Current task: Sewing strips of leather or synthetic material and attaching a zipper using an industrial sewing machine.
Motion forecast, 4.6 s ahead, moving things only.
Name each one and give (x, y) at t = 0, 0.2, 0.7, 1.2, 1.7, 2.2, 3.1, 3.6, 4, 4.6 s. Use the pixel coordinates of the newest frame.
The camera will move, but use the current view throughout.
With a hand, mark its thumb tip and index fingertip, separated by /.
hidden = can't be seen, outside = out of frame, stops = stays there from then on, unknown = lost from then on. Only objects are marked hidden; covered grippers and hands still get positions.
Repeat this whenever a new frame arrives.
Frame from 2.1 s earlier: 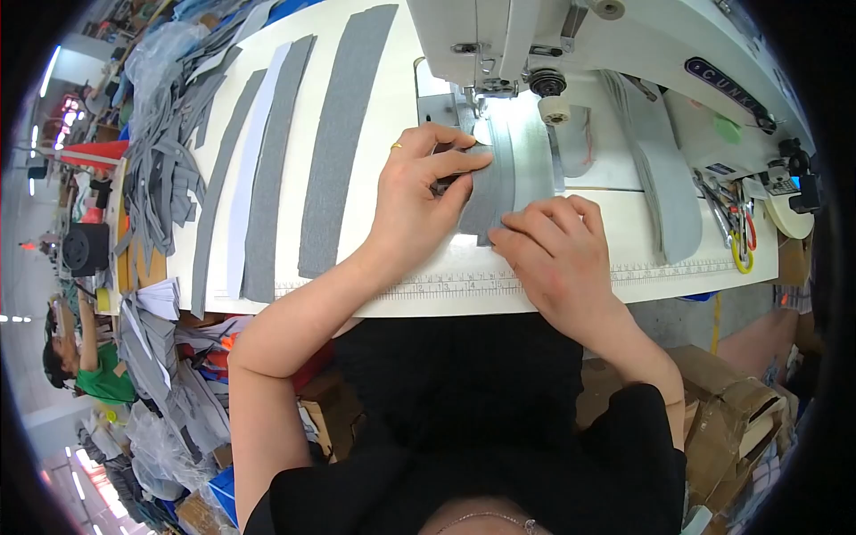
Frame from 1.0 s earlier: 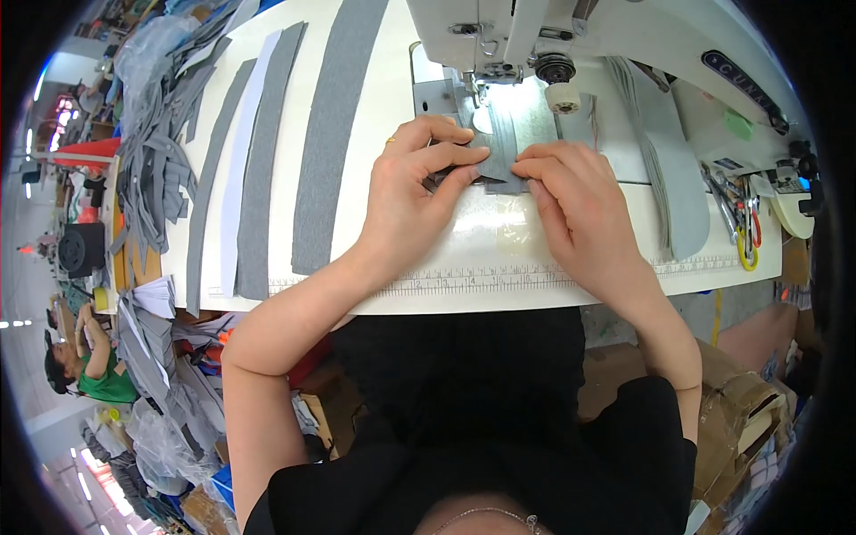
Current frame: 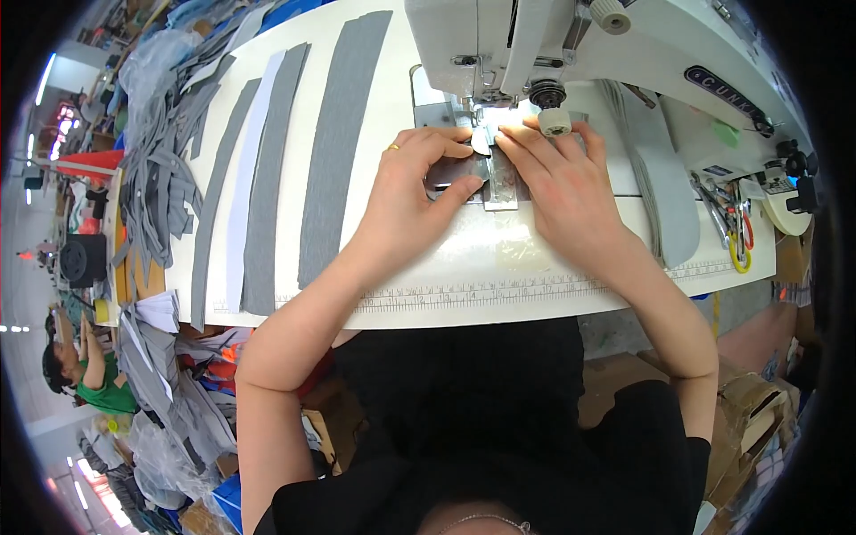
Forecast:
sewn gray zipper panel: (506, 118) (502, 115) (465, 50) (437, 10) (419, 12) stops
wide light gray strip: (665, 174) (665, 174) (665, 174) (665, 174) (656, 163) (521, 305) (527, 278) (535, 256) (528, 268) (514, 283)
gray zipper with metal pulls: hidden hidden hidden hidden hidden hidden (171, 196) (171, 170) (156, 177) (165, 180)
left hand: (470, 181)/(466, 154) (473, 181)/(465, 156) (458, 158)/(455, 132) (458, 76)/(455, 50) (511, 163)/(504, 187) (561, 186)/(567, 179) (492, 236)/(489, 200) (203, 168)/(198, 175) (195, 155)/(200, 159) (193, 138)/(195, 134)
right hand: (540, 177)/(513, 139) (537, 173)/(509, 136) (595, 176)/(586, 124) (678, 221)/(674, 203) (697, 201)/(699, 196) (530, 446)/(529, 439) (547, 173)/(553, 175) (548, 179)/(555, 181) (541, 180)/(543, 183) (524, 201)/(526, 199)

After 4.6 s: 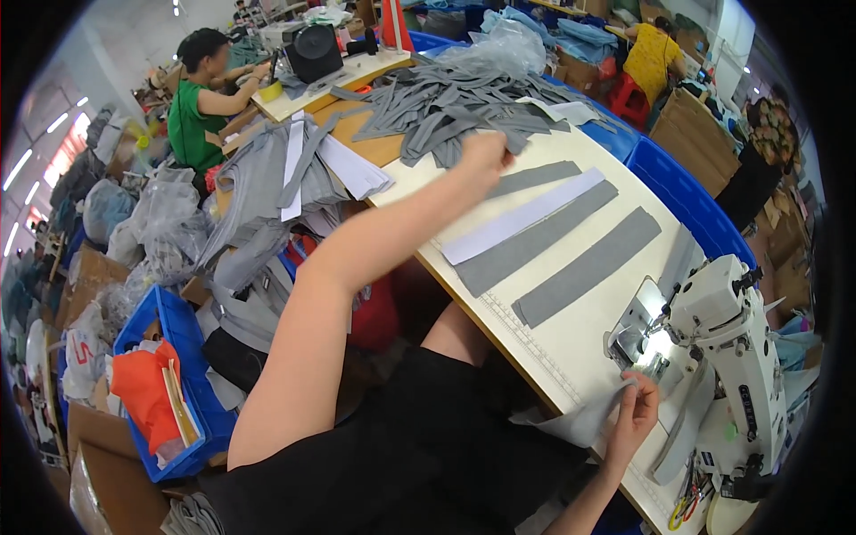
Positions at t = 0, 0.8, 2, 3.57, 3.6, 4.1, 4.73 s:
wide light gray strip: (583, 421) (546, 401) (588, 458) (603, 442) (598, 440) (596, 432) (604, 429)
gray zipper with metal pulls: (479, 131) (583, 296) (606, 454) (603, 425) (597, 425) (584, 412) (592, 410)
left hand: (508, 134)/(510, 134) (585, 288)/(590, 303) (590, 446)/(588, 444) (626, 404)/(629, 398) (621, 406)/(624, 399) (613, 369)/(629, 338) (626, 329)/(639, 314)
right hand: (631, 386)/(629, 387) (566, 401)/(573, 403) (649, 450)/(647, 444) (649, 398)/(648, 404) (642, 399)/(639, 406) (633, 363)/(636, 365) (645, 343)/(647, 346)

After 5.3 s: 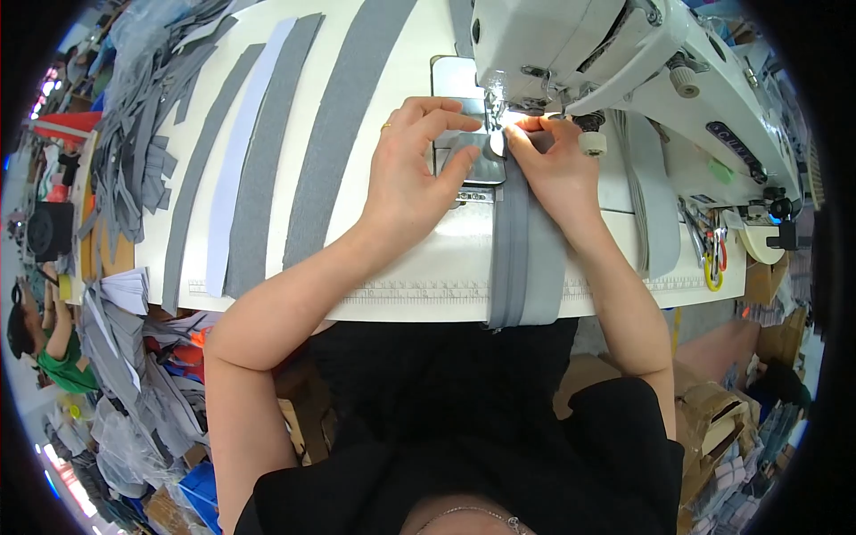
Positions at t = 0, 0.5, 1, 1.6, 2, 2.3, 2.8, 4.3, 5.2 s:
gray zipper with metal pulls: (511, 254) (511, 254) (511, 253) (534, 193) stops
narrow gray strip with white backing: (197, 167) (197, 167) (197, 167) (197, 167) (197, 167) (214, 159) (203, 146) (420, 227) (491, 269)
narrow gray strip: hidden hidden hidden hidden hidden (220, 145) (228, 177) (214, 173) (214, 173)
left hand: (468, 156)/(472, 130) (472, 162)/(475, 140) (360, 123)/(327, 101) (343, 133)/(324, 107) (254, 129)/(233, 121) (216, 140)/(213, 142) (216, 118)/(215, 119) (382, 136)/(388, 135) (500, 212)/(490, 210)
right hand: (514, 128)/(520, 132) (508, 125)/(522, 126) (511, 140)/(529, 145) (529, 204)/(550, 161) (553, 234)/(573, 192) (561, 250)/(580, 206) (558, 307)/(577, 265) (486, 362)/(481, 327) (494, 282)/(518, 262)

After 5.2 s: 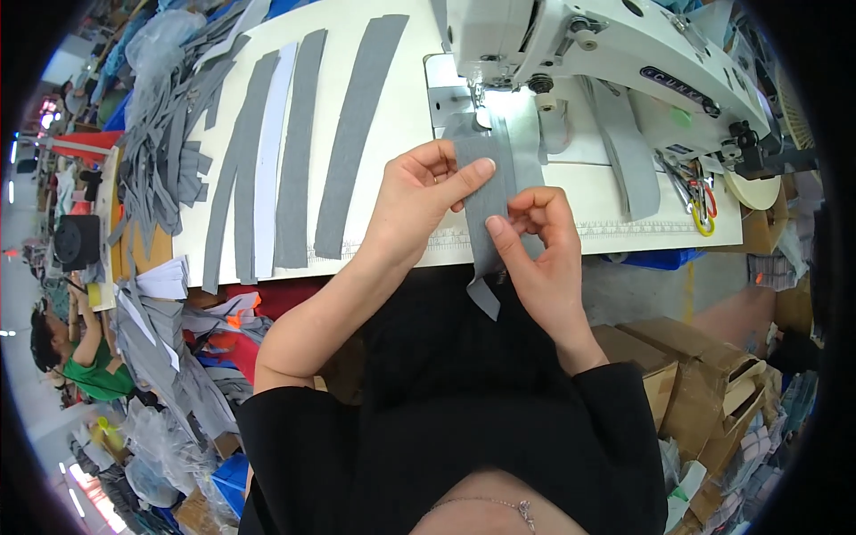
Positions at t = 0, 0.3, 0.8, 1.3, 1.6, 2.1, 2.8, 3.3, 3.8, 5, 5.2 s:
wide light gray strip: (530, 174) (530, 174) (530, 174) (530, 174) (530, 174) (530, 174) (530, 174) (530, 174) (530, 174) (537, 217) (537, 221)
gray zipper with metal pulls: (507, 167) (507, 167) (507, 167) (507, 167) (507, 167) (507, 167) (507, 167) (507, 167) (507, 167) (517, 199) (518, 203)
narrow gray strip with white backing: (484, 207) (506, 234) (500, 238) (498, 224) (489, 205) (495, 220) (487, 213) (496, 207) (497, 200) stops
left hand: (486, 164)/(480, 165) (501, 170)/(499, 182) (507, 193)/(513, 185) (501, 169)/(499, 174) (473, 130)/(474, 136) (467, 154)/(476, 139) (469, 175)/(478, 141) (470, 164)/(473, 127) (469, 158)/(471, 124) (464, 117)/(455, 107) (470, 113)/(462, 100)
right hand: (490, 221)/(507, 204) (511, 193)/(529, 182) (502, 206)/(511, 203) (505, 188)/(510, 194) (494, 183)/(497, 174) (494, 163)/(508, 161) (491, 161)/(504, 162) (493, 146)/(504, 150) (503, 148)/(510, 136) (514, 170)/(495, 146) (516, 173)/(495, 147)

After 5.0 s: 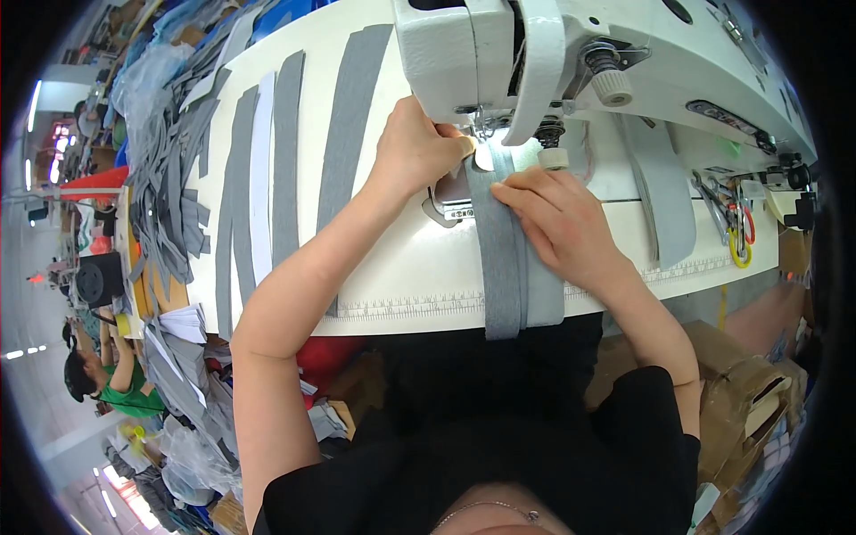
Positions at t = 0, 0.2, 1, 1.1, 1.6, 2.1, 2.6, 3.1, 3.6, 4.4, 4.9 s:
wide light gray strip: (544, 284) (545, 285) (544, 285) (544, 285) (544, 286) (542, 288) (542, 259) (542, 259) (542, 259) (537, 332) (543, 345)
gray zipper with metal pulls: (520, 267) (522, 268) (521, 268) (521, 268) (521, 270) (518, 272) (519, 249) (508, 269) (513, 263) (512, 339) (515, 347)
narrow gray strip with white backing: (498, 247) (499, 248) (496, 247) (497, 246) (497, 248) (497, 248) (500, 246) (443, 279) (485, 266) (484, 336) (485, 346)
left hand: (465, 146)/(455, 134) (471, 143)/(462, 127) (466, 146)/(452, 135) (472, 170)/(459, 157) (478, 187)/(467, 172) (477, 181)/(466, 167) (499, 261)/(467, 255) (429, 265)/(453, 263) (506, 343)/(496, 315) (515, 399)/(513, 383) (517, 406)/(516, 393)
right hand: (524, 213)/(499, 190) (527, 216)/(499, 190) (527, 214)/(499, 184) (528, 215)/(500, 183) (525, 214)/(497, 182) (527, 214)/(498, 180) (538, 316)/(538, 307) (498, 346)/(514, 345) (495, 356)/(514, 356) (517, 418)/(526, 422) (515, 426)/(530, 425)

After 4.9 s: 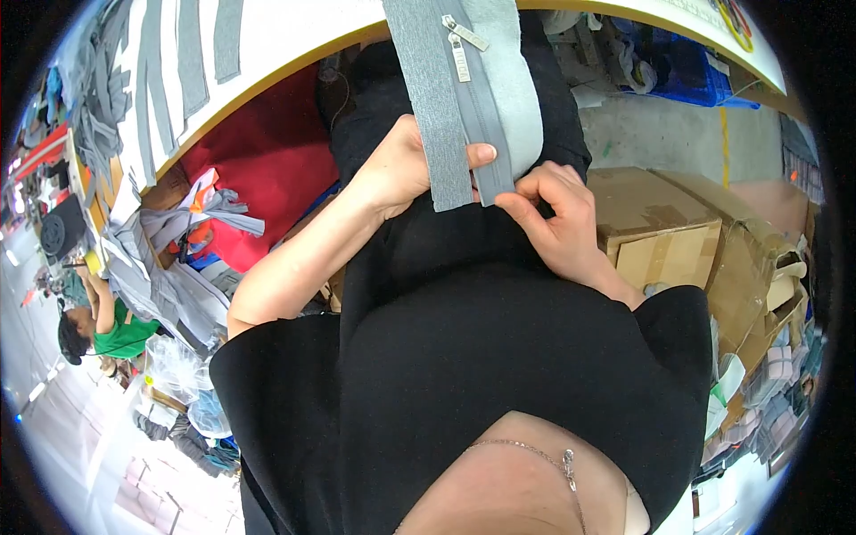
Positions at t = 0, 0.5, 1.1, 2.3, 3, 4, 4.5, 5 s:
wide light gray strip: (508, 60) (503, 46) (493, 16) outside outside outside outside outside
gray zipper with metal pulls: (471, 74) (469, 62) (456, 37) (450, 9) outside outside outside outside
narrow gray strip with white backing: (428, 74) (426, 65) (391, 30) outside outside outside outside outside
left hand: (493, 152)/(490, 149) (487, 148)/(484, 142) (447, 48)/(452, 68) outside outside outside outside outside
right hand: (500, 202)/(521, 201) (502, 202)/(487, 185) (504, 214)/(493, 199) (497, 200)/(482, 187) (477, 162)/(462, 143) (438, 68)/(427, 42) (419, 29)/(409, 4) outside

